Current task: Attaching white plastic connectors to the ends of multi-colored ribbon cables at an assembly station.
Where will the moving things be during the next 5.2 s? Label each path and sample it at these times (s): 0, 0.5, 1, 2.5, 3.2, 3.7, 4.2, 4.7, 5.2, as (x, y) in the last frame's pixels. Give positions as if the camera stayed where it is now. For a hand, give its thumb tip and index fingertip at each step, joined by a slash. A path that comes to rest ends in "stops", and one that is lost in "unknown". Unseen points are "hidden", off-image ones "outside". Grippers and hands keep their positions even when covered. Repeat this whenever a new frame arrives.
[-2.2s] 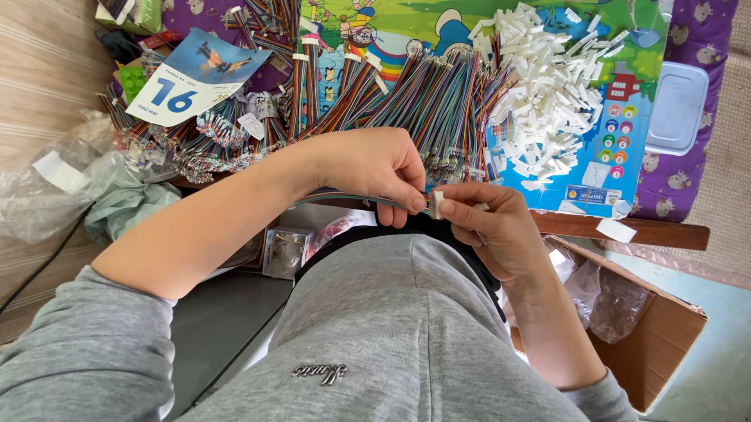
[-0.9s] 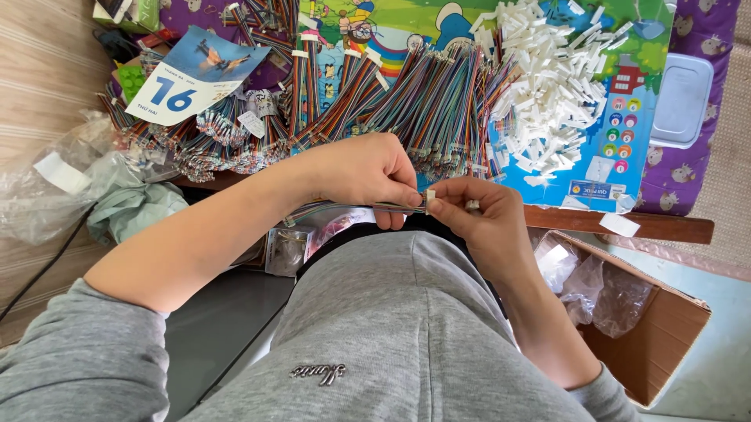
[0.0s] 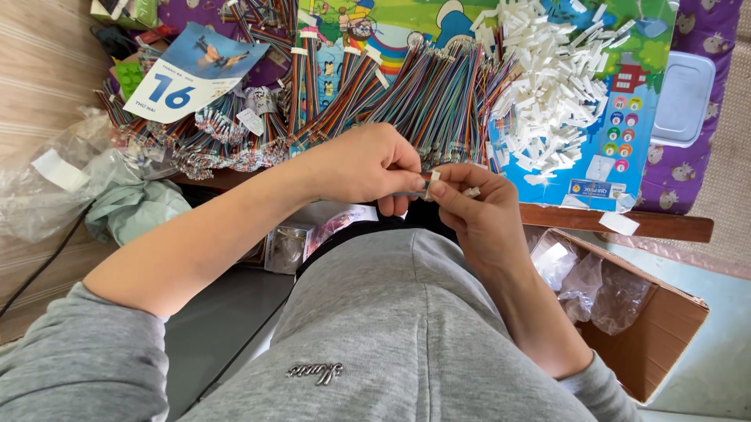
multi-colored ribbon cable: (405, 192) (402, 172) (405, 170) (402, 163) (363, 131) (337, 110) stops
multi-colored ribbon cable: hidden hidden hidden hidden hidden hidden (429, 103) (407, 130) (408, 202)
white plastic connector: (433, 183) (436, 178) (433, 174) (431, 168) (401, 116) (379, 77) stops
left hand: (419, 185)/(419, 205) (418, 188)/(404, 199) (421, 181)/(410, 189) (417, 177)/(407, 186) (409, 101)/(401, 86) (435, 146)/(430, 134) (442, 164)/(444, 156) (405, 69)/(420, 72) (458, 174)/(452, 176)
right hand: (430, 185)/(432, 180) (436, 179)/(437, 174) (432, 174)/(432, 168) (428, 169)/(432, 162) (519, 140)/(497, 143) (451, 129)/(422, 148) (424, 178)/(423, 193) (419, 199)/(401, 206) (458, 130)/(446, 129)

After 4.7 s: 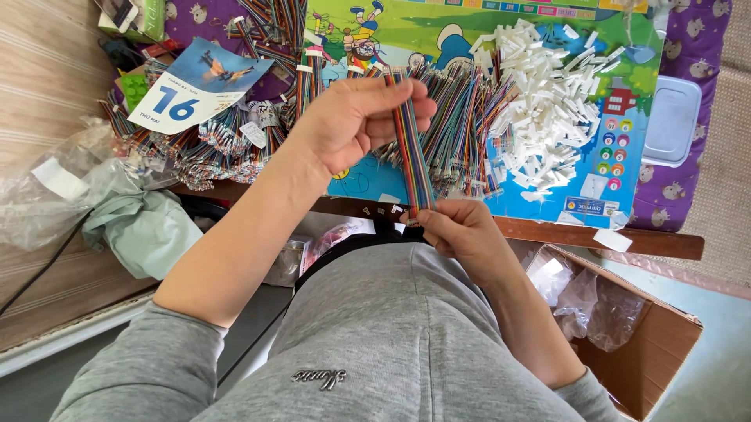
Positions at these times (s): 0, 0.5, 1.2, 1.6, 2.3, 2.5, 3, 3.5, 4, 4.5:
multi-colored ribbon cable: (408, 147) (410, 216) (378, 215) (386, 208) (376, 213) (376, 216) (366, 211) stops
white plastic connector: hidden hidden hidden (465, 184) (441, 194) (438, 194) (441, 203) (439, 208) stops
left hand: (408, 89)/(422, 92) (458, 190)/(452, 192) (445, 180)/(443, 184) (431, 181)/(435, 185) (435, 200)/(435, 203) (434, 207)/(435, 210) (425, 212)/(422, 217) (423, 220)/(422, 223) stops
right hand: (419, 213)/(402, 219) (458, 147)/(447, 146) (465, 149)/(442, 157) (471, 195)/(449, 162) (448, 189)/(438, 189) (436, 202)/(431, 191) (450, 207)/(440, 191) (446, 215)/(438, 196) (443, 218)/(435, 202) (443, 218)/(439, 204)

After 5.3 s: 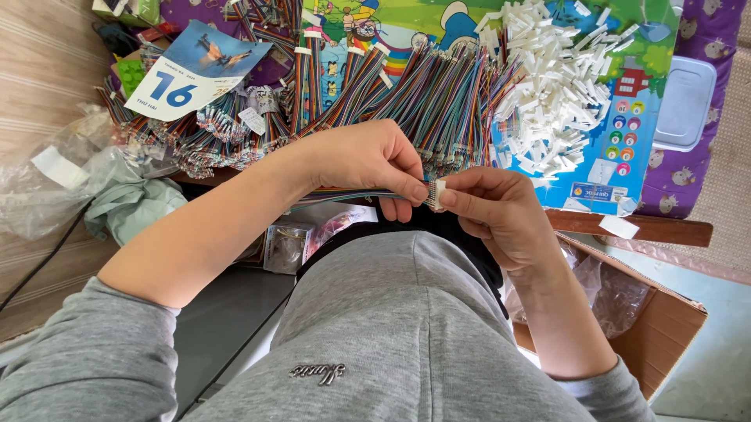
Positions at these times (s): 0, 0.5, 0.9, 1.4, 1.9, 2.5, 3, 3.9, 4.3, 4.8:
multi-colored ribbon cable: (361, 193) (369, 202) (364, 203) (412, 172) (409, 167) (376, 136) (347, 109) stops
multi-colored ribbon cable: hidden hidden hidden hidden hidden hidden hidden (439, 122) (417, 152) (413, 202)
white plastic connector: (440, 193) (444, 184) (433, 195) (442, 177) (442, 171) (418, 120) (397, 76) stops
left hand: (425, 202)/(426, 204) (433, 194)/(433, 201) (418, 195)/(420, 214) (425, 182)/(419, 198) (421, 171)/(408, 191) (408, 108)/(402, 87) (450, 174)/(439, 151) (457, 143)/(460, 147) (449, 88)/(458, 101) (456, 171)/(453, 174)
right hand: (443, 198)/(440, 184) (441, 184)/(441, 178) (432, 199)/(435, 188) (442, 178)/(444, 169) (437, 170)/(440, 164) (498, 153)/(489, 154) (448, 147)/(434, 160) (426, 199)/(428, 215) (437, 208)/(423, 207) (465, 141)/(453, 147)

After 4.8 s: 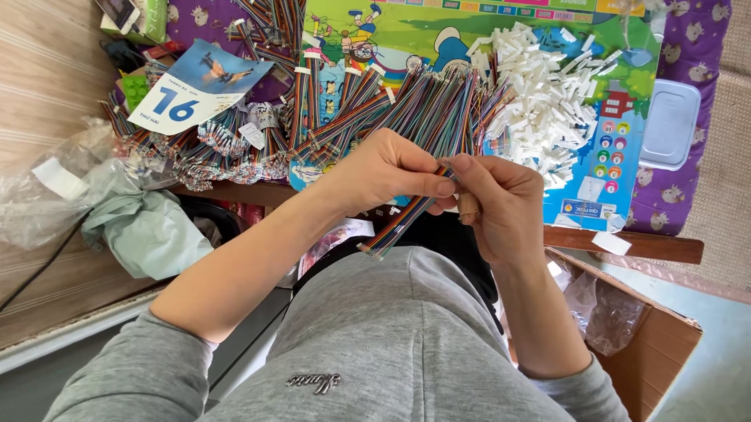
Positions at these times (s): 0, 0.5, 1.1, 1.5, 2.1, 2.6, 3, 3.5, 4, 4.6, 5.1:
multi-colored ribbon cable: (405, 216) (395, 210) (380, 218) (381, 216) (373, 224) (369, 221) (367, 217) (366, 216) (366, 215) (364, 216) (409, 189)
white plastic connector: hidden hidden (443, 188) (441, 213) (441, 211) (439, 207) (441, 212) (440, 214) (441, 213) (435, 205) (433, 195)
left hand: (447, 186)/(444, 189) (448, 180)/(452, 182) (433, 208)/(436, 206) (436, 198)/(440, 198) (431, 222)/(434, 218) (433, 221)/(436, 220) (425, 226)/(425, 225) (426, 224)/(427, 225) (425, 225)/(428, 224) (425, 216)/(430, 221) (423, 201)/(420, 218)
right hand: (454, 157)/(444, 163) (463, 159)/(450, 162) (451, 183)/(441, 168) (443, 202)/(430, 171) (444, 203)/(434, 199) (439, 211)/(429, 200) (449, 215)/(440, 200) (445, 217)/(438, 202) (442, 215)/(441, 201) (432, 208)/(434, 199) (434, 197)/(435, 191)

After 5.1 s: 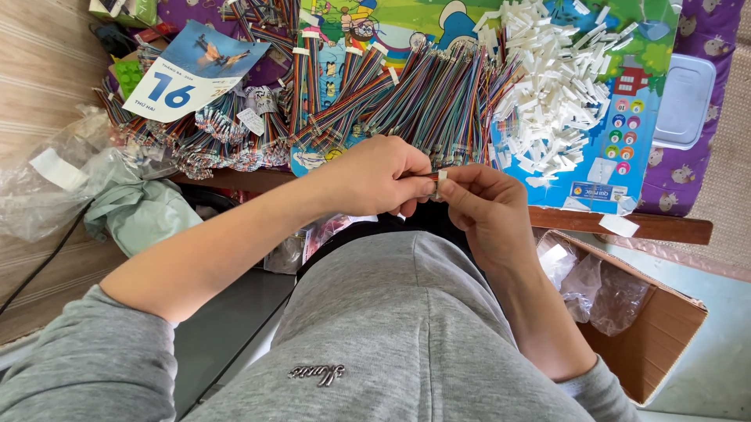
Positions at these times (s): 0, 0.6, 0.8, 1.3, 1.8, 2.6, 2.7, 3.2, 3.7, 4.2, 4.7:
multi-colored ribbon cable: (417, 177) (416, 179) (401, 204) (371, 153) (345, 109) stops
multi-colored ribbon cable: hidden hidden hidden hidden hidden (426, 122) (419, 134) (414, 202) (399, 194) (384, 205) (381, 215)
white plastic connector: (441, 183) (441, 182) (433, 190) (411, 128) (390, 72) stops
white plastic connector: hidden hidden hidden hidden hidden hidden hidden hidden hidden (459, 170) (443, 185)
left hand: (430, 189)/(427, 205) (425, 194)/(419, 208) (422, 195)/(426, 212) (401, 95)/(397, 81) (429, 140)/(420, 141) (446, 143)/(447, 146) (430, 98)/(437, 102) (453, 174)/(456, 175) (460, 166)/(457, 169) (441, 193)/(443, 194) (444, 215)/(447, 214)
right hand: (441, 184)/(442, 177) (438, 181)/(440, 177) (429, 191)/(433, 181) (483, 166)/(474, 166) (446, 145)/(425, 155) (431, 198)/(433, 201) (428, 208)/(429, 209) (478, 139)/(455, 153) (470, 138)/(457, 145) (459, 180)/(449, 158) (450, 196)/(442, 176)

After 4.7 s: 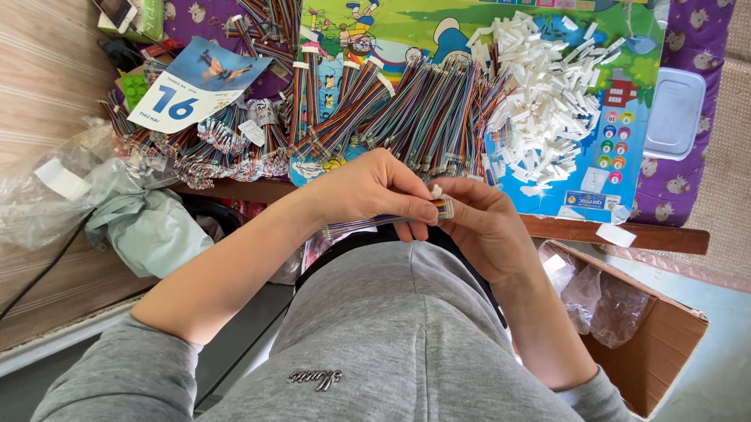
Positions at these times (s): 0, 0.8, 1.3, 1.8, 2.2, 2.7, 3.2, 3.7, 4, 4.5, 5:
multi-colored ribbon cable: (375, 220) (367, 210) (367, 208) (364, 208) (363, 208) (364, 212) (365, 214) (366, 210) (406, 185) (344, 118) (339, 100)
white plastic connector: (437, 191) (442, 203) (442, 204) (440, 206) (438, 205) (437, 204) (434, 201) (430, 199) (435, 188) (386, 83) (375, 78)
left hand: (436, 219)/(439, 218) (423, 214)/(425, 219) (423, 214)/(423, 218) (423, 214)/(425, 217) (419, 214)/(423, 216) (421, 213)/(425, 215) (416, 205)/(419, 223) (418, 202)/(418, 219) (418, 196)/(408, 210) (354, 80)/(359, 96) (330, 118)/(297, 64)
right hand: (443, 202)/(435, 182) (449, 206)/(440, 197) (449, 207)/(440, 194) (448, 207)/(439, 195) (443, 208)/(437, 196) (440, 206)/(438, 197) (430, 204)/(434, 193) (426, 202)/(430, 192) (430, 192)/(433, 182) (443, 182)/(439, 176) (522, 178)/(519, 174)

